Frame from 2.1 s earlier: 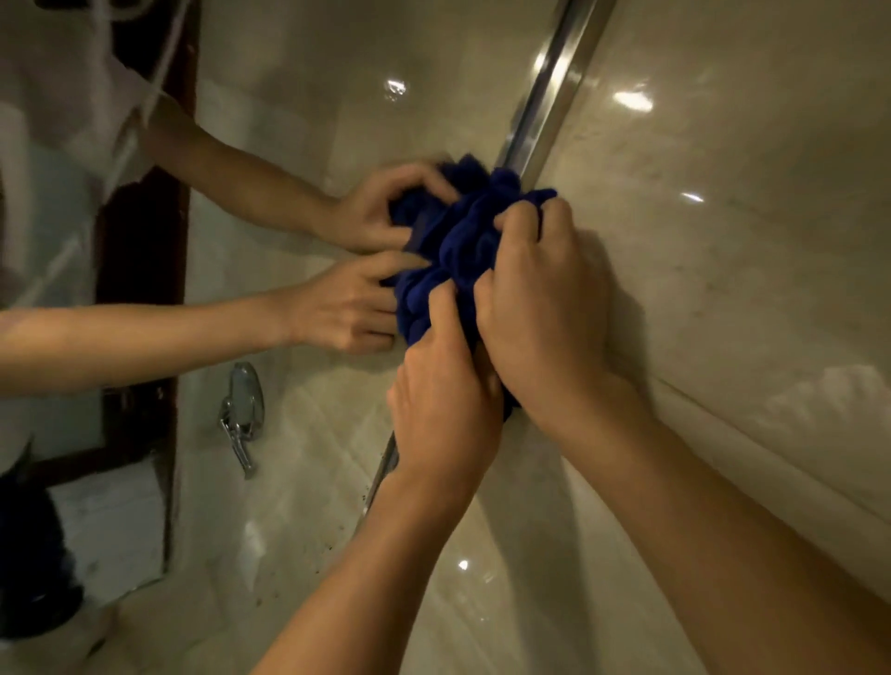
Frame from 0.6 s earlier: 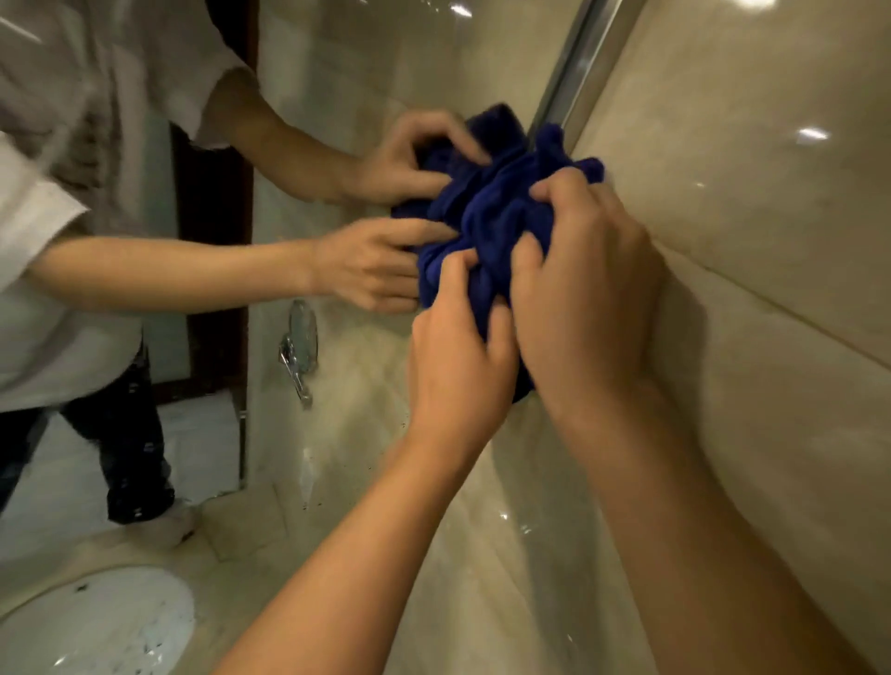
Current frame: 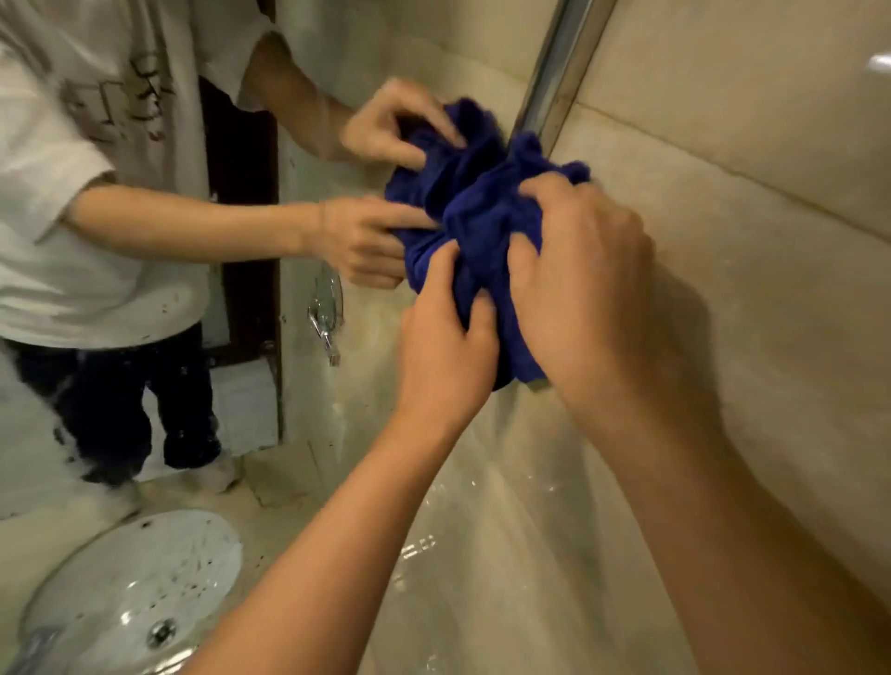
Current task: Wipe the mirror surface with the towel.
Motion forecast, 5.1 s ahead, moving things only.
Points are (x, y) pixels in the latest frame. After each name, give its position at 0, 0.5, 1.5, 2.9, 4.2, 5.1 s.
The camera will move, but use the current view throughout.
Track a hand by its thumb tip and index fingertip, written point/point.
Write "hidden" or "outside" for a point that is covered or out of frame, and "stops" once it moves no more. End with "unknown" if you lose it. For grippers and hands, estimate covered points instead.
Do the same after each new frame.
dark blue towel: (494, 250) (480, 262) (457, 385) (409, 459) (387, 496) (392, 485)
left hand: (485, 289)/(472, 239) (479, 302)/(465, 254) (431, 390)/(428, 392) (406, 463)/(406, 448) (387, 515)/(386, 490) (394, 509)/(388, 479)
right hand: (534, 209)/(530, 177) (521, 225)/(519, 196) (457, 339)/(461, 308) (415, 442)/(419, 423) (401, 495)/(402, 488) (409, 479)/(413, 461)

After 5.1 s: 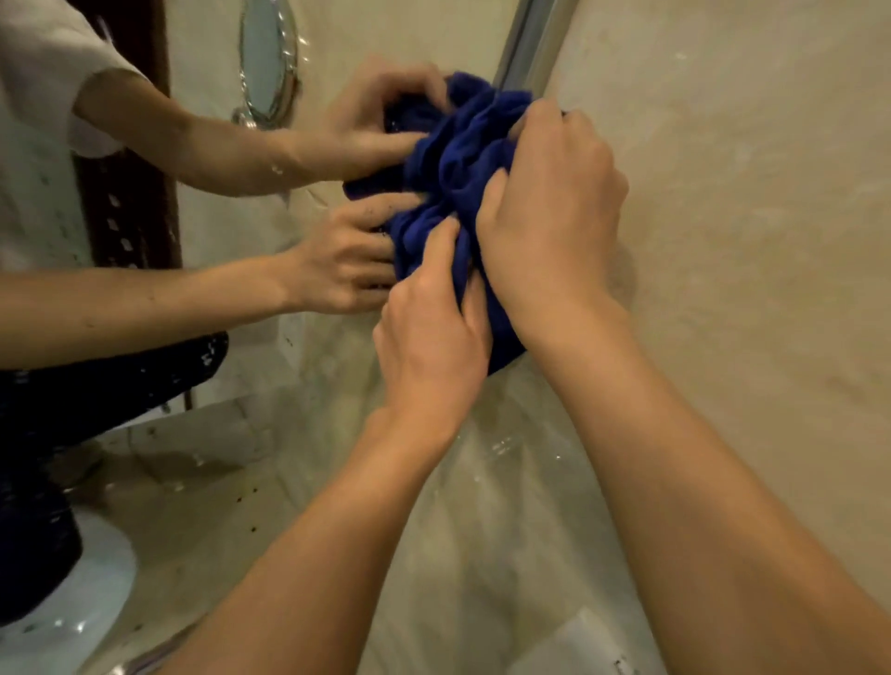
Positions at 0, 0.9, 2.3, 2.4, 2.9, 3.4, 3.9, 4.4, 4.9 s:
dark blue towel: (471, 202) (370, 504) (359, 543) (355, 591) (352, 558) (347, 578) (345, 572) (344, 636) outside
left hand: (474, 266)/(453, 210) (362, 531)/(356, 492) (361, 577)/(360, 551) (357, 615)/(359, 593) (356, 584)/(356, 565) (348, 604)/(346, 563) (351, 589)/(356, 562) (301, 621)/(308, 589) outside/(179, 661)
right hand: (523, 147)/(524, 116) (399, 473)/(403, 447) (374, 534)/(376, 516) (370, 564)/(371, 542) (370, 544)/(373, 526) (366, 563)/(371, 533) (366, 557)/(365, 553) (371, 576)/(360, 563) outside

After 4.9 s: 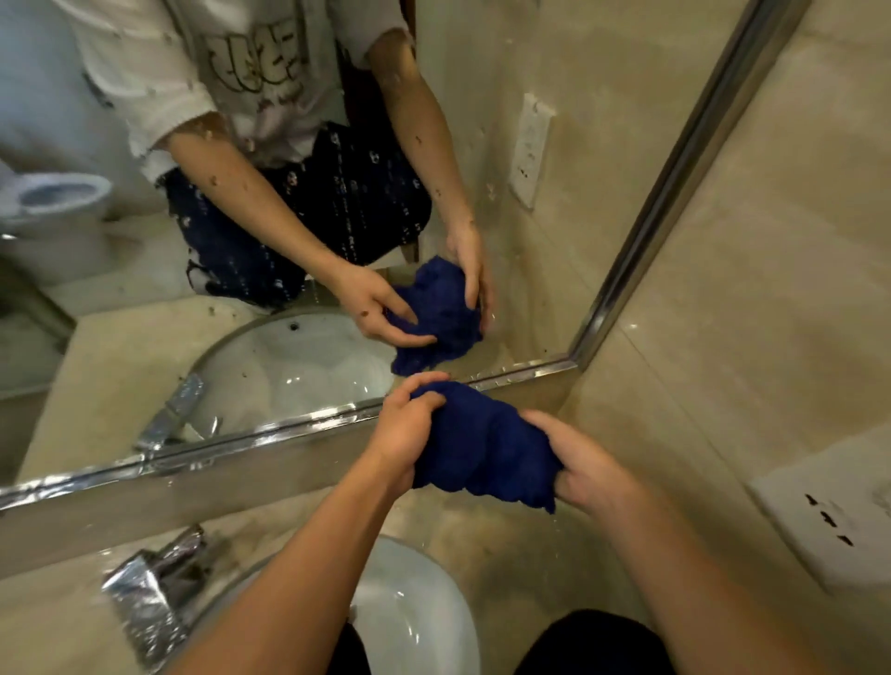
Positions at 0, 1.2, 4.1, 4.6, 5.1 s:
dark blue towel: (483, 445) outside outside outside outside
left hand: (440, 400)/(455, 378) outside outside outside outside
right hand: (511, 416)/(499, 429) outside outside outside outside

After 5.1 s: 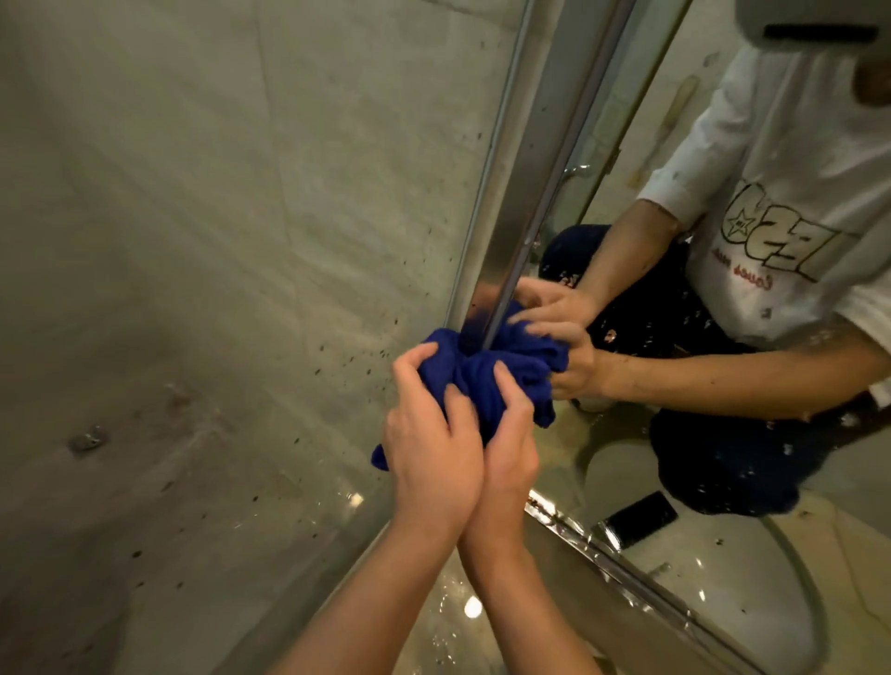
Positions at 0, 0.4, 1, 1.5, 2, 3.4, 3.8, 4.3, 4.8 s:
dark blue towel: (471, 383) (525, 251) (501, 304) (513, 268) (572, 81) outside outside outside outside
left hand: (448, 381)/(437, 346) (488, 258)/(475, 206) (474, 303)/(441, 250) (487, 314)/(467, 236) (536, 110)/(527, 23) outside outside unknown
right hand: (448, 398)/(468, 357) (534, 250)/(567, 211) (531, 269)/(553, 230) (523, 259)/(536, 231) (614, 12)/outside outside outside unknown

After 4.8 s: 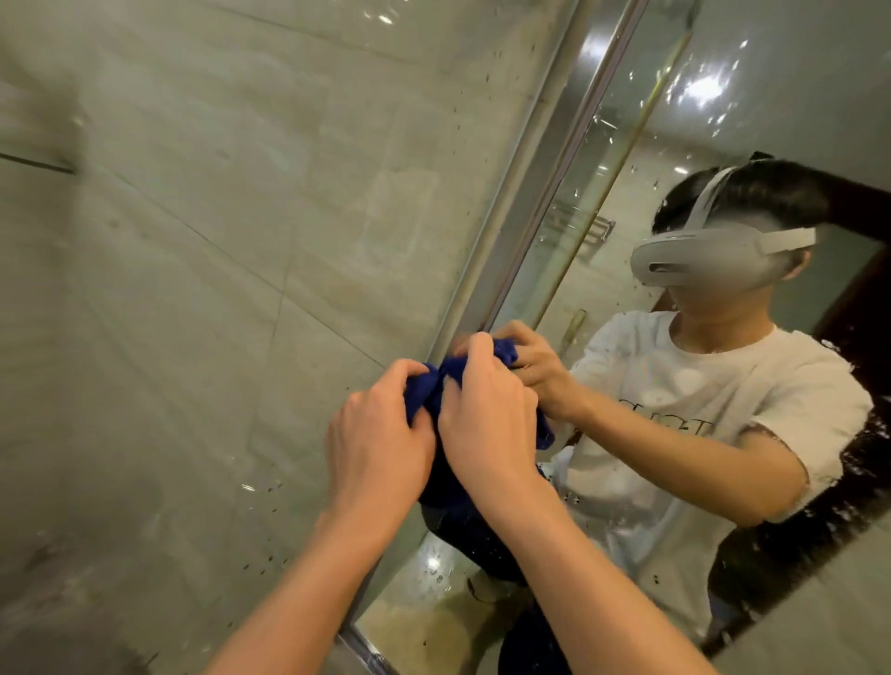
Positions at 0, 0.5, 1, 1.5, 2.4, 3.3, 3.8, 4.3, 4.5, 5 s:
dark blue towel: (439, 411) (515, 272) (558, 187) (515, 255) (558, 177) (610, 93) outside outside outside outside
left hand: (420, 401)/(431, 365) (486, 234)/(492, 211) (520, 128)/(528, 119) (499, 215)/(505, 201) (578, 124)/(581, 81) (589, 3)/outside outside outside outside outside
right hand: (455, 364)/(464, 359) (537, 197)/(551, 185) (573, 83)/(625, 43) (520, 207)/(533, 188) (590, 84)/(601, 71) outside outside outside outside outside

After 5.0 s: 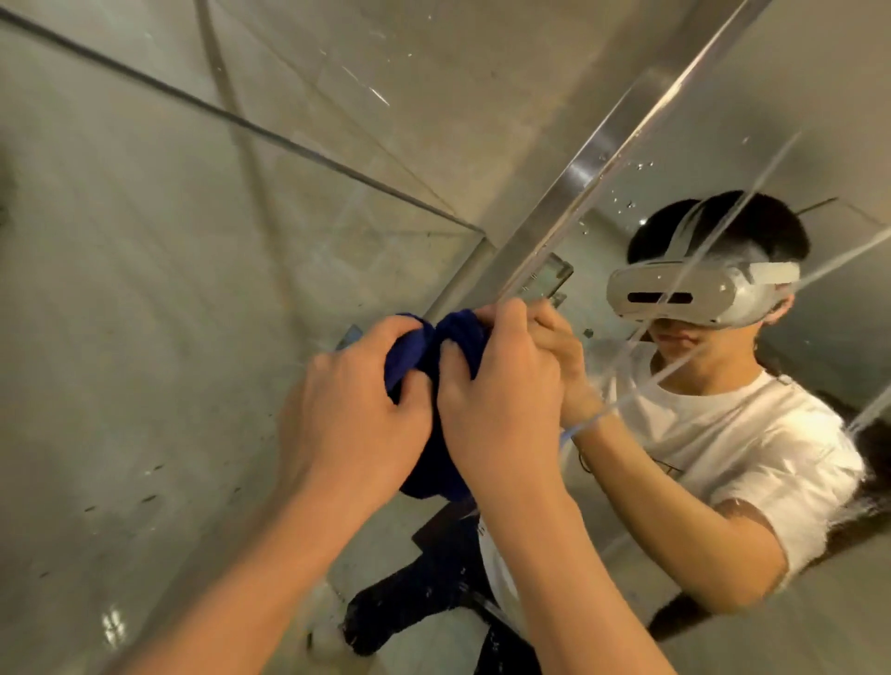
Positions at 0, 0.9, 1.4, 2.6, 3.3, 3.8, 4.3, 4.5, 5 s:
dark blue towel: (434, 390) (584, 225) (551, 269) outside (547, 269) outside outside outside outside
left hand: (410, 363)/(431, 318) (549, 163)/(572, 131) (514, 220)/(525, 210) outside (537, 203)/(529, 194) outside outside outside outside
right hand: (442, 334)/(462, 324) (600, 134)/(622, 116) (559, 179)/(571, 169) outside (564, 186)/(596, 163) outside outside outside outside

